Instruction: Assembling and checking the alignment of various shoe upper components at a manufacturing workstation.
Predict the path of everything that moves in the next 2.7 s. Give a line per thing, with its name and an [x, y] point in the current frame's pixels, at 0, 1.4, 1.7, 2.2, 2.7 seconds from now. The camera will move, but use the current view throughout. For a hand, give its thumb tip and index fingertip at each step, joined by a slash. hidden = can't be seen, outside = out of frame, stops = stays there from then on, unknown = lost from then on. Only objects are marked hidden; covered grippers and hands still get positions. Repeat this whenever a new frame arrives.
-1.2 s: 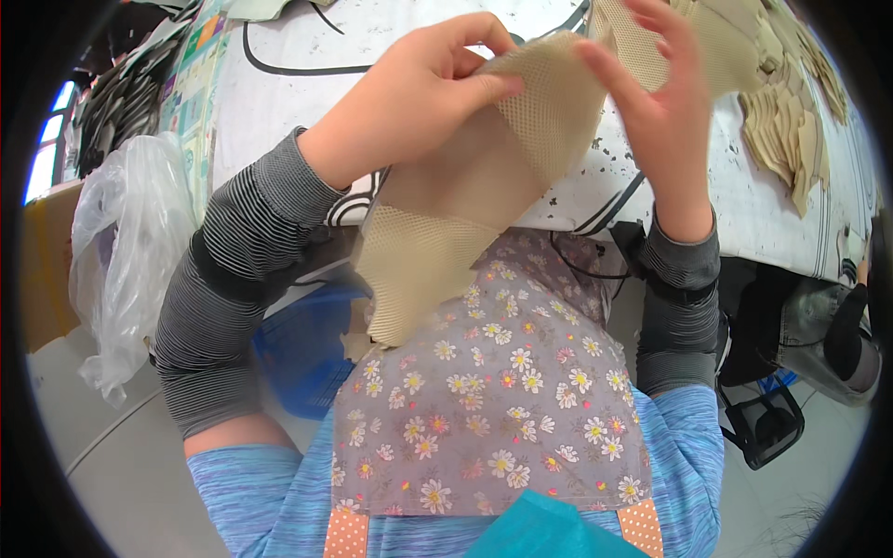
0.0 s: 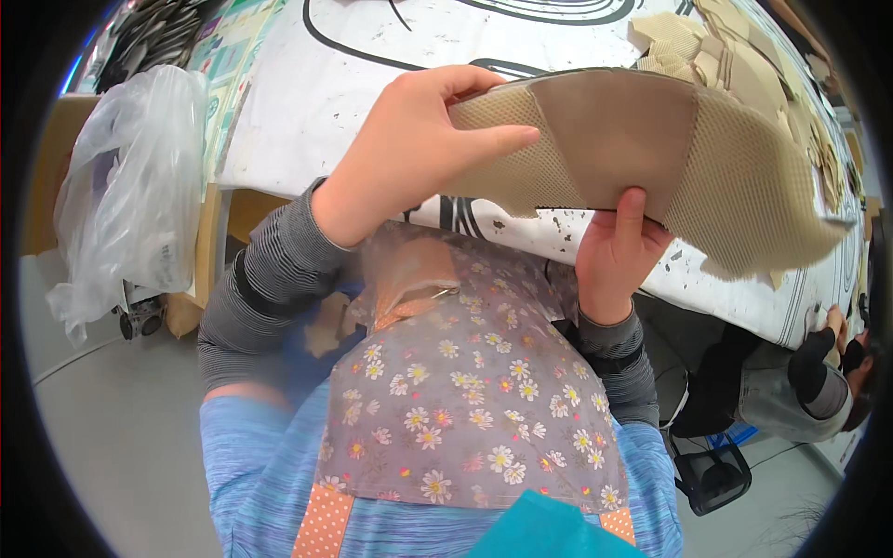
beige mesh shoe upper pieces with brown center panel: [617, 142] [654, 144] [641, 142] [607, 142] [609, 150]
left hand: [522, 137]/[507, 98] [468, 128]/[493, 67] [503, 139]/[518, 99] [558, 148]/[557, 108] [559, 148]/[563, 116]
right hand: [630, 195]/[660, 172] [683, 198]/[699, 168] [673, 192]/[687, 162] [648, 184]/[659, 149] [639, 190]/[652, 157]

